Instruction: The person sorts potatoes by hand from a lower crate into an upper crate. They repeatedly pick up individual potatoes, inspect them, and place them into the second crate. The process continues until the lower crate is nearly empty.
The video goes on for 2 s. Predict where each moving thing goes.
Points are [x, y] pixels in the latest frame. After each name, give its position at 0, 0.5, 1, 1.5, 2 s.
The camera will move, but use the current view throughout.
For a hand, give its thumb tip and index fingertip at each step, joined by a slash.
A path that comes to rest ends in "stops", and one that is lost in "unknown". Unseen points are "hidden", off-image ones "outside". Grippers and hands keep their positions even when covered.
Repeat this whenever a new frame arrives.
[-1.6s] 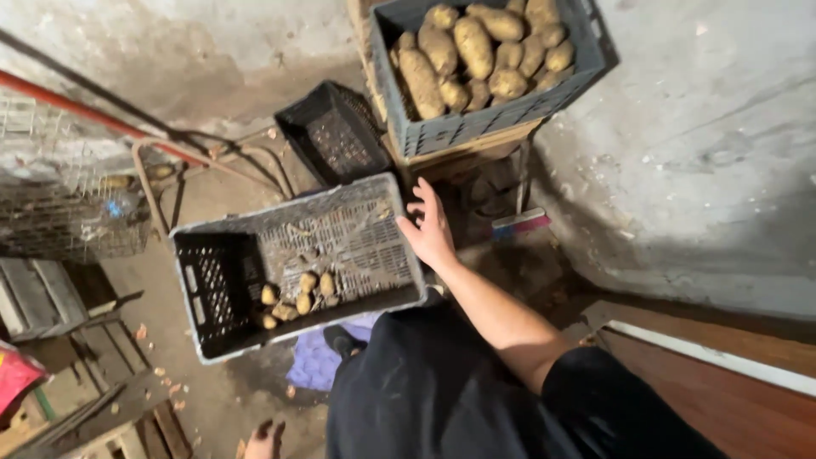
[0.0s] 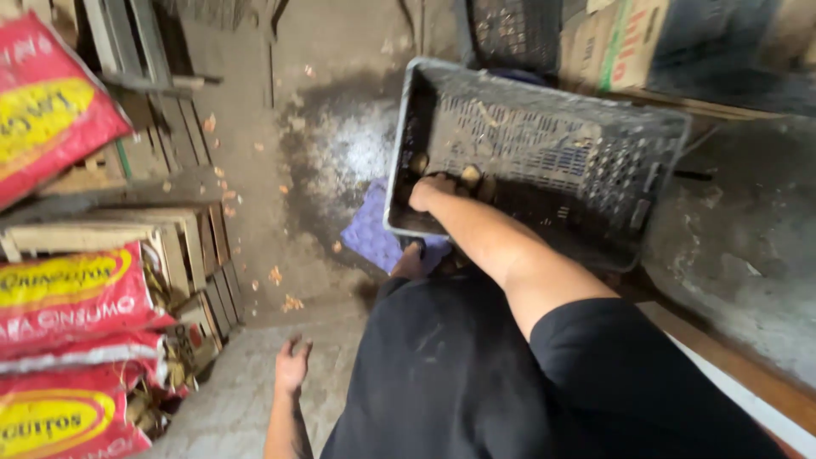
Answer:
handful of small potatoes: hidden [452, 207] [468, 212] [487, 190] outside
right hand: [406, 202]/[434, 180] [439, 217]/[439, 202] [453, 219]/[451, 208] [459, 183]/[459, 185] outside

